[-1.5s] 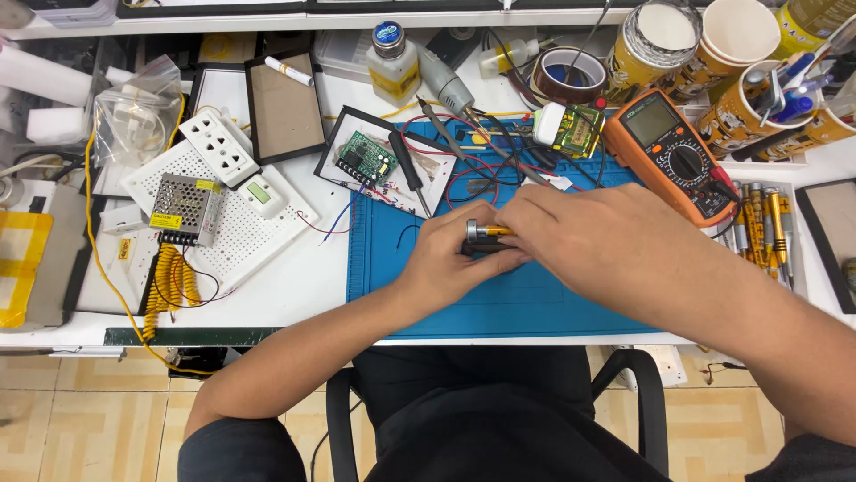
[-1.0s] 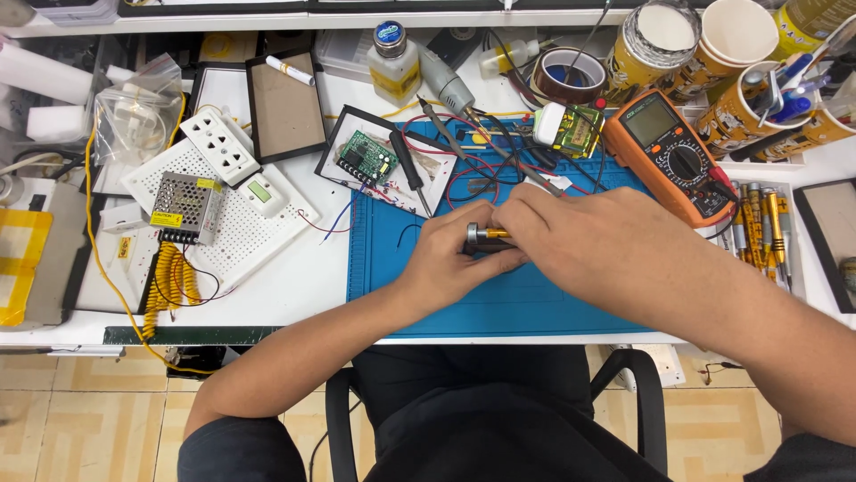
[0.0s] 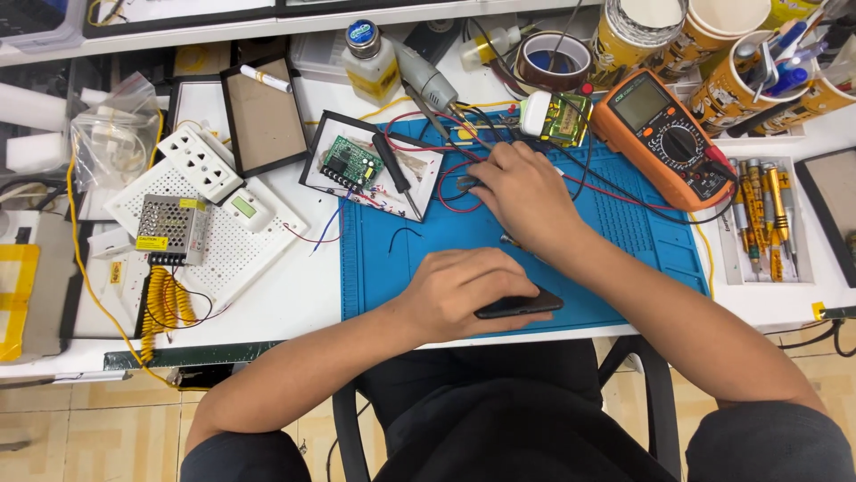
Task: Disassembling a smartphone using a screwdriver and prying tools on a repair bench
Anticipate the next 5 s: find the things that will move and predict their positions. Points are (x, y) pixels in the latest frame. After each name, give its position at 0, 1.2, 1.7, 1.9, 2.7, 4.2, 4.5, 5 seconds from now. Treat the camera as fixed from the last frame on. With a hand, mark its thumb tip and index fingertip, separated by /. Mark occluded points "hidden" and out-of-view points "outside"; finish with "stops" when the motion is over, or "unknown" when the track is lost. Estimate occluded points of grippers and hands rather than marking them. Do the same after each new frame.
black smartphone: (519, 304) (497, 260) (493, 240) (492, 242) (487, 239) (492, 201) (500, 189) (516, 174)
thin metal razor blade: (467, 183) hidden hidden hidden hidden (503, 159) (516, 149) (538, 131)
left hand: (545, 308)/(539, 293) (533, 265)/(524, 249) (523, 244)/(512, 232) (520, 234)/(507, 228) (505, 221)/(497, 207) (215, 228)/(143, 222) (207, 223)/(147, 210) (163, 230)/(120, 217)
right hand: (476, 190)/(474, 174) (475, 201)/(475, 187) (476, 197)/(479, 188) (470, 203)/(481, 199) (473, 196)/(488, 202) (511, 159)/(512, 157) (520, 146)/(525, 143) (541, 128)/(544, 127)

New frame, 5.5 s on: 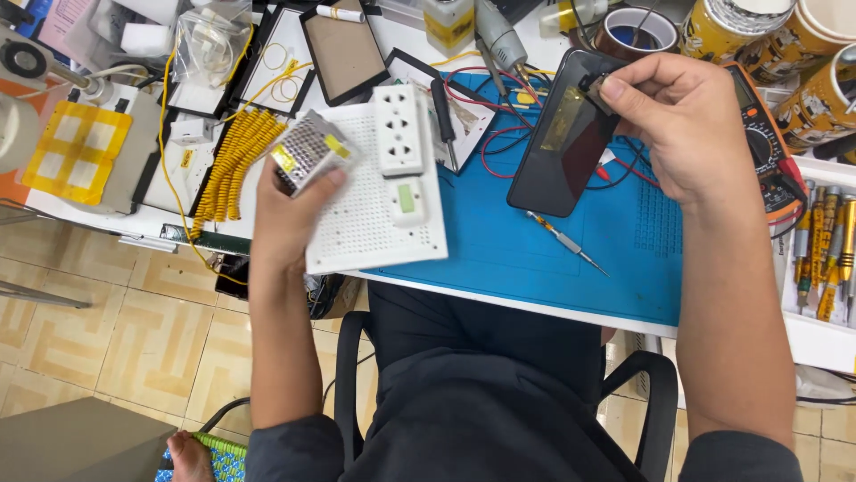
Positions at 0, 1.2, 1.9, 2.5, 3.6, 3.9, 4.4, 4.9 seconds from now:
black smartphone: (567, 134) (563, 146) (563, 148) (575, 148) (601, 154) (611, 133) (541, 167) (518, 168)
white perforated board with power supply and socket: (373, 185) (459, 197) (470, 196) (465, 201) stops
thin metal razor blade: (598, 91) (588, 107) (586, 106) (597, 100) (614, 132) (638, 96) (613, 129) (543, 158)
left hand: (343, 180)/(317, 148) (424, 190)/(404, 134) (401, 190)/(416, 130) (358, 185)/(407, 112) (592, 169)/(582, 22) (622, 136)/(634, 39) (556, 175)/(588, 118) (535, 177)/(560, 125)
right hand: (603, 89)/(608, 87) (593, 103)/(596, 100) (590, 105)/(594, 100) (605, 100)/(607, 96) (616, 132)/(616, 130) (644, 93)/(650, 86) (635, 98)/(654, 88) (561, 152)/(557, 146)

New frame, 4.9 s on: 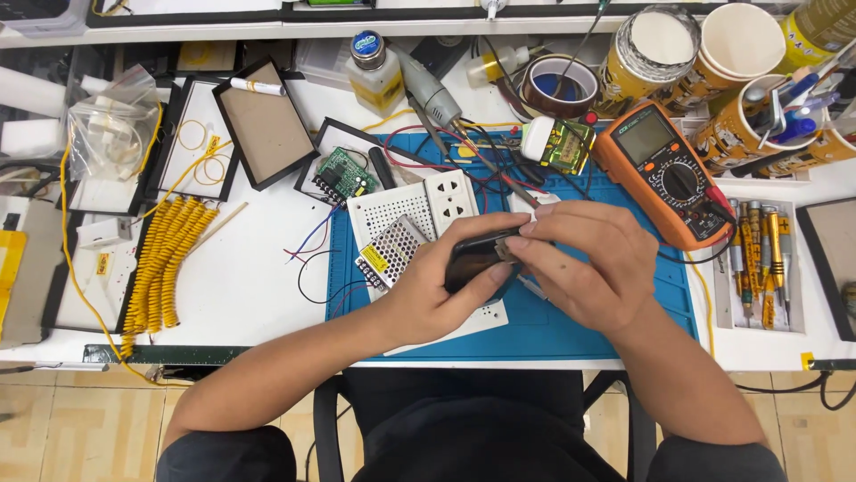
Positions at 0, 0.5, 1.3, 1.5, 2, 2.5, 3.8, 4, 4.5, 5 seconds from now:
thin metal razor blade: (506, 248) (503, 247) (532, 220) (511, 252) (503, 264) (503, 258) (498, 248) (499, 248) stops
left hand: (500, 264)/(516, 212) (500, 267)/(515, 217) (501, 270)/(514, 222) (500, 270)/(518, 222) (500, 273)/(519, 226) (501, 276)/(517, 229) (497, 267)/(504, 229) stops
right hand: (521, 239)/(517, 237) (511, 233)/(511, 238) (546, 214)/(549, 216) (519, 244)/(521, 250) (522, 254)/(512, 258) (521, 246)/(511, 255) (503, 233)/(504, 235) (503, 236)/(506, 236) (508, 239)/(504, 232) (511, 239)/(507, 236)

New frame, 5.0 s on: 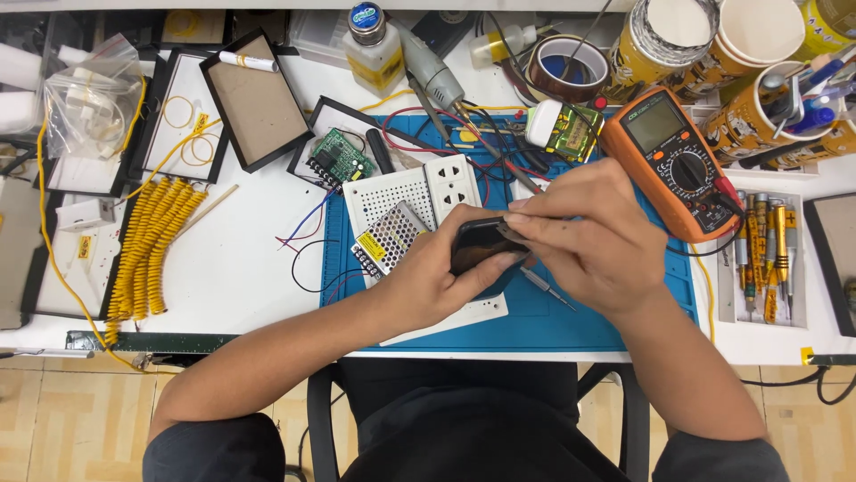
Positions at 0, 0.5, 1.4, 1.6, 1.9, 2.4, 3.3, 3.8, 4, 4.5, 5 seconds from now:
black smartphone: (486, 250) (492, 252) (495, 303) (499, 306) (500, 303) (499, 304) (492, 296) stops
silver and yellow precision screwdriver: (539, 281) (539, 281) (525, 259) (544, 202) (585, 199) (592, 221) (603, 281) (563, 278) (576, 263) (588, 271) (577, 304)
thin metal razor blade: (511, 232) (512, 265) (513, 323) (516, 326) (517, 323) (517, 324) (511, 316) (499, 306) (514, 316) (517, 316) (507, 311)
left hand: (505, 262)/(505, 222) (502, 261)/(494, 237) (509, 322)/(505, 290) (495, 327)/(506, 291) (496, 324)/(505, 290) (497, 324)/(494, 287) (491, 320)/(488, 287) (491, 311)/(488, 281) (493, 314)/(490, 283) (492, 317)/(488, 285) (493, 313)/(503, 282)
right hand: (519, 227)/(515, 224) (507, 260)/(510, 223) (549, 278)/(538, 243) (556, 235)/(557, 225) (564, 235)/(596, 124) (568, 255)/(670, 144) (532, 305)/(603, 238) (510, 304)/(627, 262) (529, 289)/(655, 234) (642, 268)/(536, 271) (530, 319)/(597, 285)

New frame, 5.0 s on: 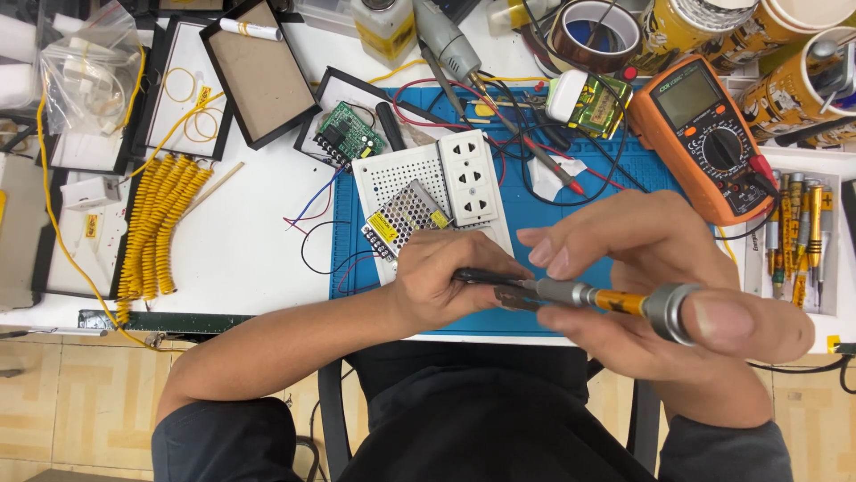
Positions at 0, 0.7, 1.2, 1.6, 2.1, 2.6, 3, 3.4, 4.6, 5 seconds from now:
black smartphone: (503, 281) (502, 284) (505, 292) (510, 305) (501, 305) (507, 308) (504, 310) (508, 311) (475, 286) (471, 283)
silver and yellow precision screwdriver: (599, 299) (599, 311) (599, 337) (606, 351) (616, 359) (617, 358) (641, 330) (661, 305) outside (785, 294)
thin metal razor blade: (519, 300) (519, 304) (518, 310) (520, 325) (513, 326) (524, 331) (529, 334) (532, 333) (477, 298) (473, 293)
left hand: (504, 302)/(515, 269) (503, 306)/(507, 272) (503, 315)/(510, 281) (509, 326)/(516, 285) (514, 329)/(515, 289) (510, 333)/(514, 292) (507, 334)/(516, 293) (510, 333)/(518, 290) (479, 296)/(476, 274) (474, 297)/(468, 269)
right hand: (544, 310)/(624, 280) (557, 320)/(547, 280) (551, 370)/(575, 275) (703, 400)/(578, 309) (720, 380)/(546, 339) (735, 392)/(573, 328) (577, 340)/(551, 313) (586, 322)/(559, 302) outside (756, 284)/(752, 274)

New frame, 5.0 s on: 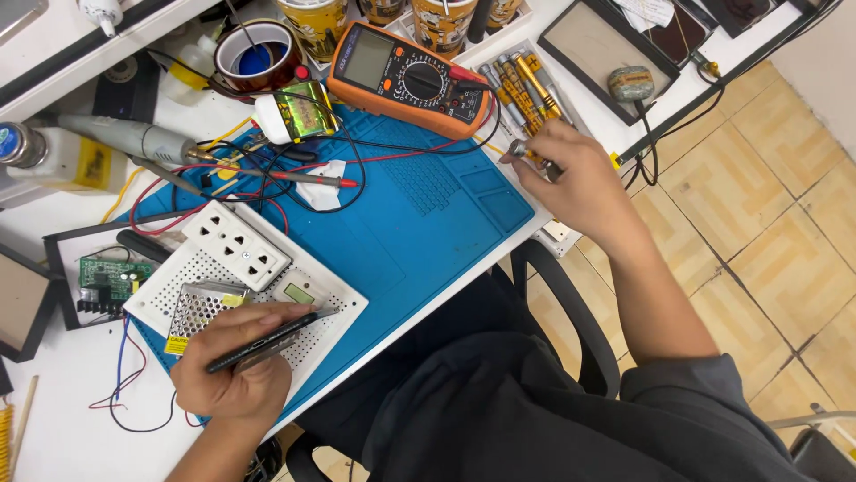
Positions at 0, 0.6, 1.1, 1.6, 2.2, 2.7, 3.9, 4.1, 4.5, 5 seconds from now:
black smartphone: (263, 344) (262, 339) (260, 336) (260, 325) (268, 315) (267, 313) (315, 228) (313, 231) (316, 234) (317, 238)
silver and yellow precision screwdriver: (535, 159) (511, 127) (499, 131) (492, 148) (520, 112) (541, 147) stops
thin metal razor blade: (272, 351) (271, 345) hidden hidden hidden hidden (299, 189) (313, 207) (310, 203) (311, 211)
left hand: (260, 359)/(264, 330) (262, 356)/(264, 322) (256, 350)/(260, 318) (246, 333)/(256, 315) (249, 314)/(263, 294) (252, 308)/(260, 299) (352, 230)/(266, 195) (354, 240)/(272, 204) (354, 236)/(271, 194) (357, 234)/(270, 217)
right hand: (515, 164)/(508, 159) (487, 149)/(496, 131) (485, 145)/(499, 141) (477, 162)/(483, 151) (539, 119)/(527, 88) (265, 369)/(213, 325) (310, 177)/(302, 182) (324, 196)/(308, 197) (308, 199)/(305, 202) (321, 213)/(329, 214)

